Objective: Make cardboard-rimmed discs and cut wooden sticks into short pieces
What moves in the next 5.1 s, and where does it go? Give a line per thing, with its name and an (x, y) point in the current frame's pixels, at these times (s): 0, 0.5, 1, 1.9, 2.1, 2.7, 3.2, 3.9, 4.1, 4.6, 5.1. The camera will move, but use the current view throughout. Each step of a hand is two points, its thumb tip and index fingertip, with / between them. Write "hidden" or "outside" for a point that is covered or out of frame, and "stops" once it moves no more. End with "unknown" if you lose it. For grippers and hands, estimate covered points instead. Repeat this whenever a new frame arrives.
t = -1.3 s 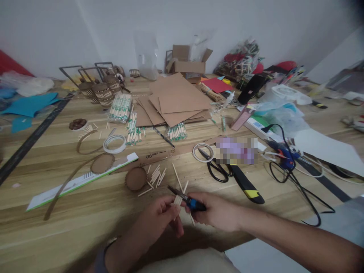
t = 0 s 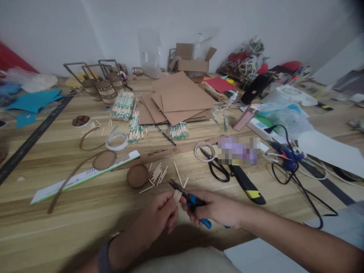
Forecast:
blue-handled pliers: (191, 199) (194, 192) (181, 185) (179, 177) (178, 181) (177, 175) (175, 172) (189, 161) (193, 155) (194, 154) (185, 180)
bunch of short wooden sticks: (177, 196) (163, 184) (166, 187) (170, 193) hidden hidden hidden hidden hidden hidden hidden
long wooden stick: (184, 190) (184, 190) (184, 190) (184, 190) (184, 190) (184, 190) (186, 185) (188, 178) (188, 172) (183, 167) (170, 165)
left hand: (182, 194)/(182, 209) (166, 188)/(170, 197) (166, 195)/(174, 199) (179, 185)/(178, 195) (178, 182)/(177, 193) (156, 184)/(156, 190) (156, 177)/(157, 179) (157, 165)/(158, 166) (172, 173)/(170, 177) (187, 187)/(187, 194) (181, 184)/(182, 188)
right hand: (199, 220)/(186, 208) (191, 204)/(188, 199) (187, 192)/(182, 189) (178, 191)/(176, 178) (172, 198)/(170, 177) (183, 183)/(182, 176) (185, 176)/(182, 175) (187, 169)/(187, 167) (187, 162)/(186, 160) (185, 157)/(185, 153) (178, 191)/(179, 175)

